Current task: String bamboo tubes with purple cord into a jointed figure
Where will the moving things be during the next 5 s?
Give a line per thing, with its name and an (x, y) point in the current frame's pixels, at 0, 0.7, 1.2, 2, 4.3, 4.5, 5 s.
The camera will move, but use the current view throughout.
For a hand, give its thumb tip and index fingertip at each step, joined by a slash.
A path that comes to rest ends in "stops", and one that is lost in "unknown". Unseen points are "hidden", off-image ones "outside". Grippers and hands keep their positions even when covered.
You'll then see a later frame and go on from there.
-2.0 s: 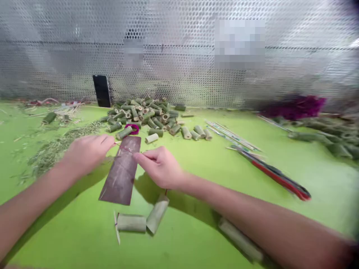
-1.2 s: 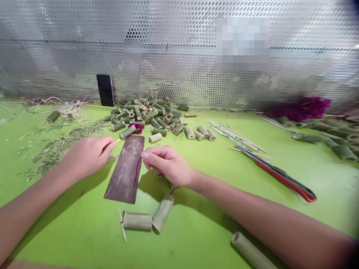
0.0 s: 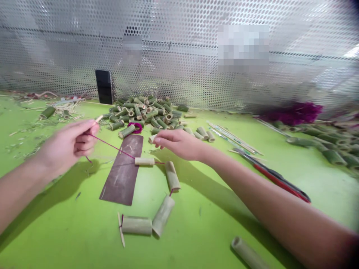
short thin bamboo stick: (98, 120) (91, 117) (75, 106) (69, 107) hidden (85, 123) (136, 166)
left hand: (94, 123)/(90, 137) (86, 121)/(82, 131) (71, 113)/(71, 121) (66, 113)/(68, 118) unknown
right hand: (154, 139)/(153, 146) (161, 163)/(151, 162) (161, 167)/(153, 160) (166, 173)/(160, 165) (163, 155)/(160, 157) (168, 154)/(165, 156) (187, 157)/(180, 154)

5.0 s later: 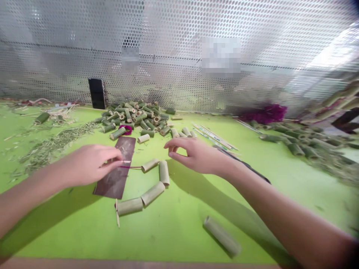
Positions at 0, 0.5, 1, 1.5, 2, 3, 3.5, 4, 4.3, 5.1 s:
short thin bamboo stick: (126, 162) (134, 167) (134, 166) (135, 165) (138, 160) (136, 166) (138, 164) (142, 161) (142, 163) (140, 167)
left hand: (121, 161)/(120, 165) (133, 167)/(131, 169) (138, 167)/(136, 170) (138, 167)/(138, 173) (141, 164)/(141, 171) (131, 163)/(125, 174) (113, 144)/(112, 151) (102, 133)/(96, 143) (125, 155)/(126, 153) (136, 168)/(138, 166)
right hand: (169, 152)/(165, 151) (138, 166)/(138, 169) (139, 166)/(138, 170) (141, 166)/(140, 171) (142, 162)/(146, 167) (142, 170)/(153, 180) (141, 169)/(152, 181) (146, 163)/(152, 169) (145, 163)/(152, 173) (142, 157)/(144, 163)

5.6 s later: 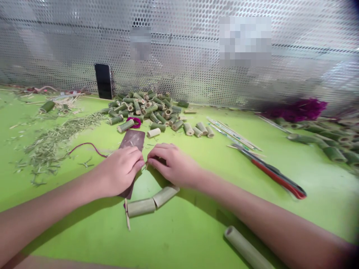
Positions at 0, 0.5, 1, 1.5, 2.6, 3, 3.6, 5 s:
bamboo tubes strung on purple cord: (165, 195) (166, 193) (166, 192) (168, 191) (167, 189) (168, 190) (167, 192) (172, 191)
short thin bamboo stick: (144, 167) (144, 165) (142, 161) (144, 162) (143, 152) (144, 151) (144, 154) hidden
left hand: (144, 159)/(140, 168) (143, 165)/(138, 172) (139, 162)/(136, 168) (140, 165)/(138, 171) (146, 164)/(140, 175) (145, 162)/(141, 171) (146, 173)/(142, 184) (129, 151)/(125, 146)
right hand: (148, 159)/(147, 162) (149, 159)/(148, 162) (144, 158)/(143, 162) (147, 160)/(145, 162) (147, 151)/(145, 151) (147, 150)/(145, 150) (148, 152)/(147, 154) (157, 153)/(164, 160)

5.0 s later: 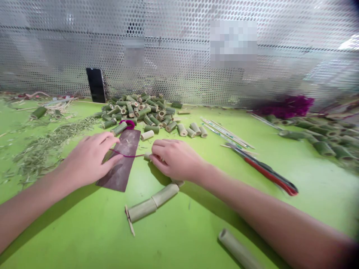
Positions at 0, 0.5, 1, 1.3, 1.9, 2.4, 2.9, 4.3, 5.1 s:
bamboo tubes strung on purple cord: (165, 194) (164, 199) (166, 202) (166, 202) (168, 202) (167, 203) (165, 203) (174, 200) (173, 200)
left hand: (121, 155)/(118, 150) (152, 215)/(145, 212) (142, 181)/(140, 181) (129, 154)/(129, 154) (141, 154)/(139, 157) (142, 155)/(140, 158) (140, 149)/(137, 154) (135, 148)/(132, 153) (140, 156)/(140, 165)
right hand: (150, 156)/(158, 163) (149, 150)/(157, 161) (155, 139)/(165, 152) (156, 134)/(164, 145) (142, 145)/(152, 154) (146, 141)/(155, 152) (143, 144)/(144, 150) (141, 151)/(143, 157) (145, 148)/(147, 151)

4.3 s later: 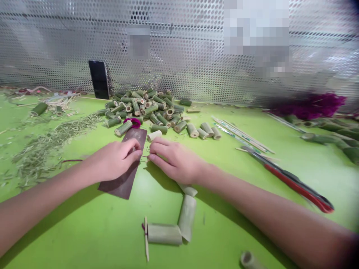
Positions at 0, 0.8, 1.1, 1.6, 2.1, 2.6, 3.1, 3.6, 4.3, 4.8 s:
bamboo tubes strung on purple cord: (187, 214) (185, 213) (185, 213) (181, 211) (178, 208) (178, 207) (168, 198) (162, 192) stops
short thin bamboo stick: (145, 156) (149, 156) (148, 150) (152, 151) (144, 155) (146, 148) (145, 154) (139, 146) (142, 161) (145, 150)
left hand: (141, 151)/(138, 155) (147, 160)/(146, 170) (145, 155)/(145, 165) (152, 159)/(152, 170) (142, 145)/(136, 159) (146, 159)/(145, 167) (144, 153)/(138, 165) (144, 153)/(142, 165) (142, 150)/(140, 160) (148, 156)/(148, 164)
right hand: (149, 155)/(150, 161) (152, 151)/(155, 154) (155, 148)/(157, 153) (156, 147)/(159, 152) (147, 157)/(149, 163) (153, 146)/(156, 152) (149, 149)/(151, 160) (147, 153)/(154, 166) (144, 153)/(155, 167) (148, 144)/(155, 159)

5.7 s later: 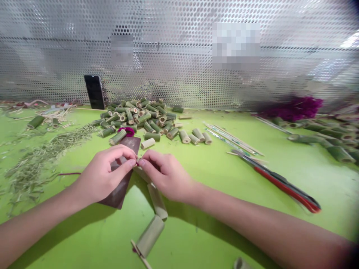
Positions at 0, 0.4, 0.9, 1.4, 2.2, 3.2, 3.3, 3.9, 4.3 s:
bamboo tubes strung on purple cord: (158, 203) (158, 203) (160, 204) (180, 218) stops
left hand: (135, 160)/(136, 165) (138, 163)/(139, 163) (140, 161)/(136, 162) (142, 163)/(135, 163) (139, 160)/(133, 163) (117, 144)/(107, 155) (115, 137)/(113, 143) (131, 149)/(132, 154) (139, 169)/(136, 171)
right hand: (138, 160)/(145, 172) (139, 155)/(149, 173) (135, 168)/(133, 159) (140, 160)/(138, 165) (141, 158)/(141, 162) (144, 155)/(144, 158) (144, 155)/(144, 158) (141, 161)/(140, 163) (139, 164)/(138, 165)

